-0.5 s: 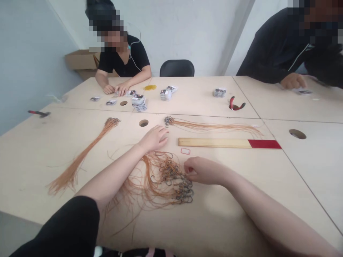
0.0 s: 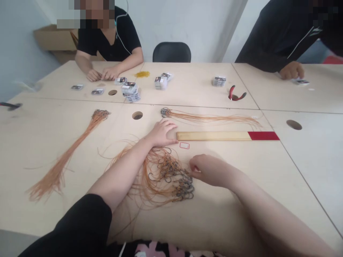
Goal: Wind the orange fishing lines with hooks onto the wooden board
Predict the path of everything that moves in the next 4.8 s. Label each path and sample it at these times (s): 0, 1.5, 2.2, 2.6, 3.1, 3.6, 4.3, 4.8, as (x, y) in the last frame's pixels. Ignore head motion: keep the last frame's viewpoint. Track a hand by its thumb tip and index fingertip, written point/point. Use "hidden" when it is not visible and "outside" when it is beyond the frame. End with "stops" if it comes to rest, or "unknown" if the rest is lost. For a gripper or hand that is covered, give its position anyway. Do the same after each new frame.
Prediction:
single orange fishing line with hook: hidden (191, 170) (201, 160) (234, 151) (255, 136) (281, 118) (177, 131) (177, 130)
left hand: (178, 143)/(178, 127) (180, 137)/(180, 129) stops
right hand: (191, 173)/(196, 174) (200, 168)/(197, 171) (208, 158)/(203, 159) (240, 145)/(236, 146) unknown

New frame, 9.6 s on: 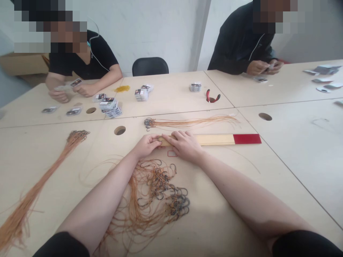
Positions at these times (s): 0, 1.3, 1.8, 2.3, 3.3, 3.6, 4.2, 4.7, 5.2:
left hand: (163, 143)/(168, 137) (163, 143)/(167, 137) (163, 143)/(167, 136) (163, 143)/(167, 138) (164, 144)/(168, 140) (162, 141)/(168, 139) (161, 142)/(167, 140) (164, 148)/(164, 147) (162, 146)/(163, 143)
right hand: (172, 146)/(163, 135) (173, 146)/(163, 136) (173, 145)/(163, 135) (169, 151)/(163, 135) (170, 141)/(170, 141) (171, 142)/(173, 144) (172, 143)/(173, 145) (170, 143)/(166, 144) (169, 150)/(165, 140)

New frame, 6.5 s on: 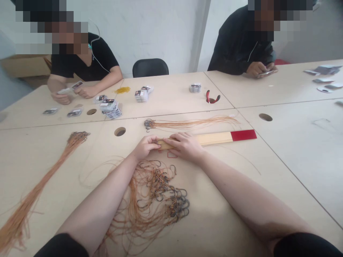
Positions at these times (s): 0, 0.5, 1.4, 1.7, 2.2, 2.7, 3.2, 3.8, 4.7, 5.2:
wooden board with red end: (207, 139) (208, 139) (209, 141) (210, 141) (222, 142) (221, 141) (211, 142) stops
single orange fishing line with hook: (160, 143) (160, 143) (161, 144) (161, 144) (171, 147) (171, 144) (164, 146) stops
right hand: (170, 150)/(164, 140) (170, 150)/(164, 140) (169, 151)/(164, 140) (169, 152)/(165, 140) (178, 151)/(175, 147) (182, 148)/(175, 143) (173, 156)/(167, 146) (172, 156)/(167, 145) stops

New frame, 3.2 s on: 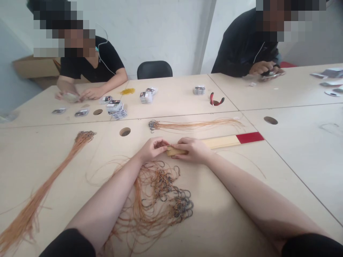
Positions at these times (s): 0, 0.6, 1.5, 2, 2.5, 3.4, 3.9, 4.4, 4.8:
left hand: (169, 148)/(170, 147) (170, 149)/(169, 145) (169, 147)/(168, 144) (169, 147)/(169, 144) (168, 145)/(168, 140) (168, 143)/(167, 144) (169, 143)/(168, 145) (170, 150)/(170, 139) (169, 150)/(170, 139)
right hand: (177, 157)/(171, 147) (176, 157)/(172, 145) (175, 156)/(171, 143) (175, 156)/(171, 143) (177, 152)/(172, 142) (177, 149)/(174, 146) (179, 145)/(179, 150) (176, 151)/(171, 147) (175, 153)/(169, 149)

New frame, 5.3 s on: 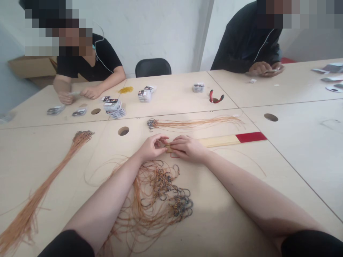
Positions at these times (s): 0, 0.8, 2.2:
single orange fishing line with hook: (168, 145) (166, 143) (166, 138)
left hand: (168, 149)/(169, 139) (167, 146)/(168, 136) (167, 141)/(166, 134)
right hand: (173, 154)/(169, 150) (175, 151)/(168, 147) (178, 146)/(170, 139)

